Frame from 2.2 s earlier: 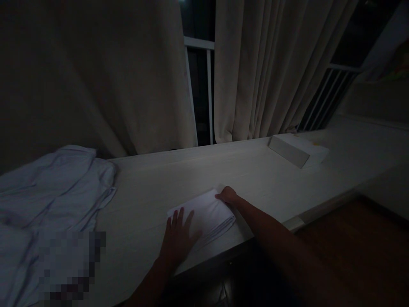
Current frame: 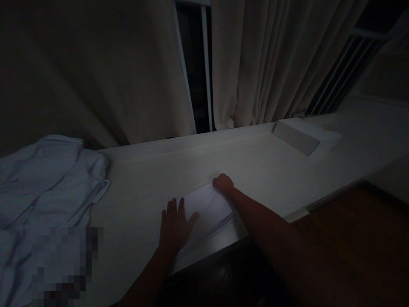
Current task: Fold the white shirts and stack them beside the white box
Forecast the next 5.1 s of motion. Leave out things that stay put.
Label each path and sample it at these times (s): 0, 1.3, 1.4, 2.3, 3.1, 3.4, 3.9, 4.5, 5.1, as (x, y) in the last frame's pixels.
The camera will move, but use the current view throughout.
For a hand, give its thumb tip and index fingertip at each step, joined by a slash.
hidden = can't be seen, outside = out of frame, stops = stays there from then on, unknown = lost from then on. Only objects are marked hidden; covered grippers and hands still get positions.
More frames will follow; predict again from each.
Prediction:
folded white shirt: (202, 213) (197, 218) (197, 218) (201, 208) (203, 210) (201, 206) (198, 192) (199, 190) (196, 198)
left hand: (196, 215)/(183, 200) (187, 236)/(176, 215) (187, 234)/(176, 213) (179, 198)/(173, 206) (180, 198)/(177, 203) (179, 196)/(180, 191) (172, 214)/(179, 210) (193, 209)/(187, 194) (207, 207)/(200, 189)
right hand: (214, 182)/(216, 181) (208, 210)/(210, 192) (207, 210)/(210, 192) (219, 185)/(222, 184) (223, 191)/(219, 186) (223, 186)/(219, 181) (232, 189)/(223, 188) (222, 190)/(224, 180) (206, 191)/(205, 178)

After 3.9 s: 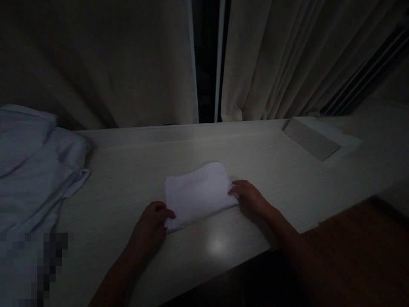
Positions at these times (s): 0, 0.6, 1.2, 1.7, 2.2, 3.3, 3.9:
folded white shirt: (199, 194) (200, 192) (196, 203) (196, 206) (202, 205) (201, 202) (198, 203)
left hand: (164, 221)/(173, 215) (191, 216)/(185, 196) (209, 215)/(202, 191) (205, 214)/(188, 195) (195, 207)/(185, 193) (190, 208)/(180, 193) (191, 208)/(176, 194)
right hand: (241, 195)/(230, 192) (228, 194)/(231, 182) (209, 196)/(209, 178) (205, 206)/(206, 185) (236, 185)/(234, 175) (236, 211)/(233, 194) unknown

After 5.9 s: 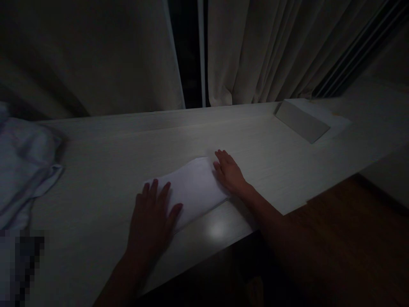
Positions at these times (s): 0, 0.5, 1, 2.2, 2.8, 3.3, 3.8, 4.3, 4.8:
folded white shirt: (188, 193) (185, 193) (193, 224) (195, 219) (194, 220) (190, 218) (192, 211) (182, 208) (179, 213)
left hand: (177, 206)/(168, 186) (192, 223)/(183, 197) (193, 277)/(188, 242) (153, 210)/(153, 208) (179, 231)/(171, 205) (202, 262)/(193, 236) (202, 263)/(207, 239) (174, 239)/(170, 215) (163, 263)/(154, 232)
right hand: (214, 164)/(214, 153) (204, 186)/(202, 171) (233, 266)/(224, 223) (222, 184)/(226, 176) (213, 244)/(207, 213) (199, 204)/(199, 187) (190, 196)/(191, 182) (173, 226)/(171, 202) (199, 201)/(196, 185)

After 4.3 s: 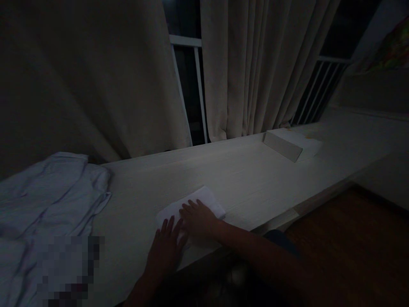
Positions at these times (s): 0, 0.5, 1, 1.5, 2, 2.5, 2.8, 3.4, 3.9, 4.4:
left hand: (185, 237)/(183, 220) (178, 255)/(172, 230) (177, 229)/(171, 216) (172, 254)/(160, 248) (171, 250)/(163, 244) (169, 253)/(162, 240) (182, 261)/(178, 241) (183, 262)/(175, 243) (178, 241)/(172, 225) (165, 243)/(160, 227)
right hand: (185, 224)/(184, 209) (202, 209)/(200, 199) (199, 202)/(199, 190) unknown

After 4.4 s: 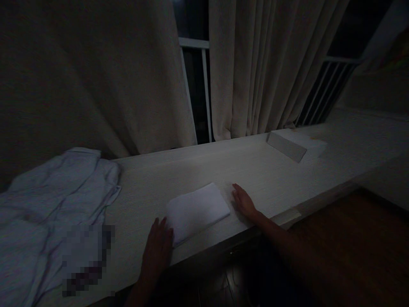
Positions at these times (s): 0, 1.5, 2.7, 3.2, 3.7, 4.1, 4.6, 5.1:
folded white shirt: (197, 211) (209, 202) (258, 173) (268, 168) stops
left hand: (171, 234)/(167, 219) (173, 245)/(172, 238) (213, 213)/(199, 207) stops
right hand: (235, 194)/(233, 185) (222, 216)/(216, 206) (259, 186)/(256, 180) (256, 172)/(262, 166) (259, 172)/(264, 166) (276, 170)/(281, 168) (261, 176)/(269, 171) (227, 199)/(229, 190)

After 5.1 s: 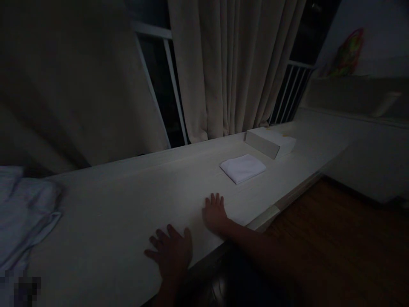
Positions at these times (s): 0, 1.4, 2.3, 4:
white collared shirt: hidden hidden outside (164, 236)
left hand: (186, 232)/(167, 226) outside (121, 274)/(119, 257) unknown
right hand: (203, 209)/(207, 199) (202, 212)/(206, 202) (202, 212)/(206, 201) (188, 232)/(183, 230)

